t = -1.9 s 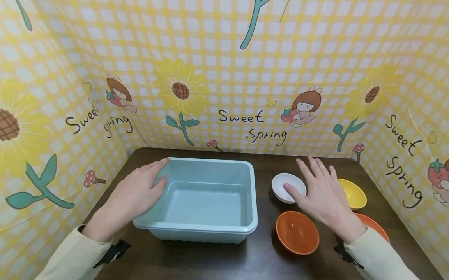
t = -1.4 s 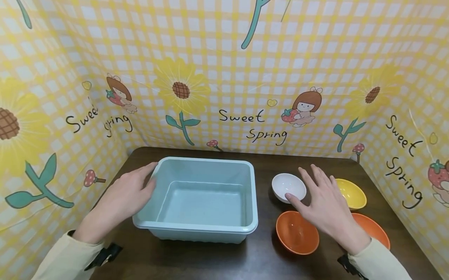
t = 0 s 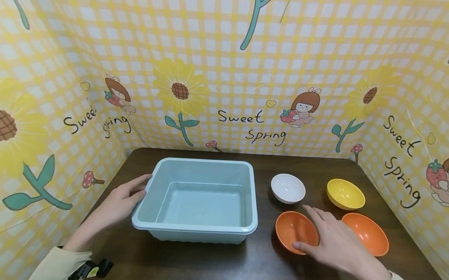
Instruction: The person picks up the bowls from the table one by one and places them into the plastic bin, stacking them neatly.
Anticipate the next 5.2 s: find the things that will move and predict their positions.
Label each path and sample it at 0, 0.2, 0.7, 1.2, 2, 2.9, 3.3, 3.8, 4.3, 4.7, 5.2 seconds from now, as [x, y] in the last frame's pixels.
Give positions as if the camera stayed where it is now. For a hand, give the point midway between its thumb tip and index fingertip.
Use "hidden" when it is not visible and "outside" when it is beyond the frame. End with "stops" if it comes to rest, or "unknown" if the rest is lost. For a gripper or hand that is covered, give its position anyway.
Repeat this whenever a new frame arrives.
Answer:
small orange bowl: [297, 233] [297, 233] [297, 233] [297, 233] [299, 233] [299, 233] [299, 232] [299, 231] [301, 225] [303, 221] [302, 214]
right hand: [288, 222] [288, 228] [287, 233] [288, 232] [290, 231] [291, 231] [291, 230] [293, 228] [295, 222] [296, 217] [296, 211]

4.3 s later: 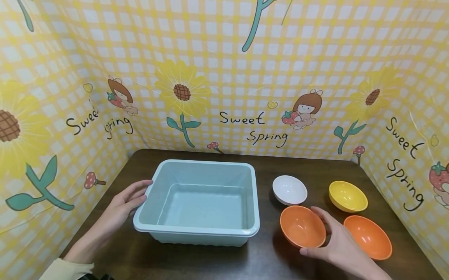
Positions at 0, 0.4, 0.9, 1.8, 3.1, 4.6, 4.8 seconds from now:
small orange bowl: [303, 227] [305, 223] [304, 216] [296, 193] [259, 170] [217, 168] [211, 168]
right hand: [296, 224] [298, 219] [298, 213] [290, 192] [255, 170] [213, 167] [207, 167]

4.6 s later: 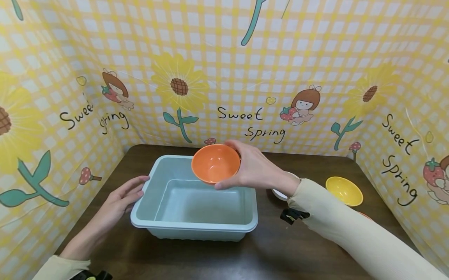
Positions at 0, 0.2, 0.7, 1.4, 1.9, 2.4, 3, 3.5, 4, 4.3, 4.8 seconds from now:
small orange bowl: [216, 164] [210, 165] [198, 167] [188, 170] [183, 172] [180, 176] [177, 181] [180, 186] [181, 192] [180, 194] [179, 195]
right hand: [211, 164] [205, 164] [195, 163] [185, 166] [180, 168] [177, 173] [174, 179] [177, 185] [178, 191] [179, 196] [178, 197]

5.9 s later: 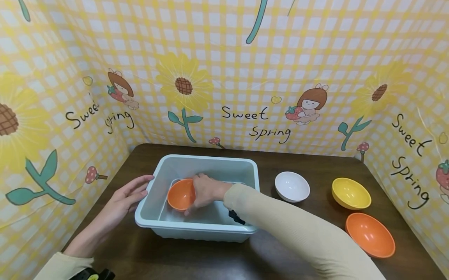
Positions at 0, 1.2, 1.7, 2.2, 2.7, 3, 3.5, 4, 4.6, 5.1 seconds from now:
right hand: [181, 196] [181, 194] [182, 188] [180, 191] [182, 194] [186, 190] [192, 191] [199, 190] [213, 193] [233, 195]

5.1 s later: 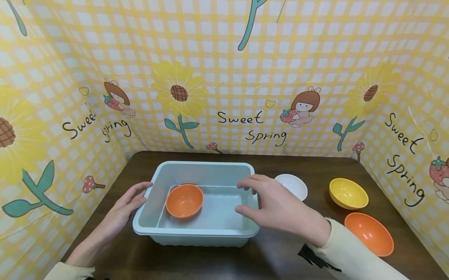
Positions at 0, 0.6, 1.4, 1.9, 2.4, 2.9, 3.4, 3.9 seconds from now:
right hand: [229, 198] [254, 202] [279, 208] [294, 212] [309, 214] [325, 214] [345, 216] [357, 227]

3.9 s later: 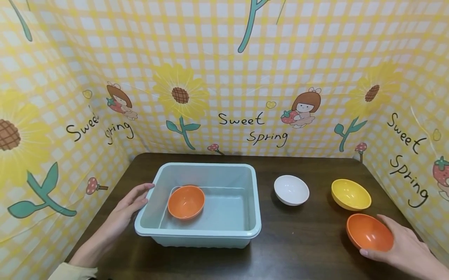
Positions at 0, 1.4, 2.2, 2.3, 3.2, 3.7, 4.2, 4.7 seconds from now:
wide orange bowl: [370, 235] [371, 236] [370, 235] [370, 235] [369, 233] [365, 229] [360, 227] [355, 226]
right hand: [359, 228] [365, 236] [365, 234] [365, 234] [362, 229] [360, 224] [354, 222] [351, 221]

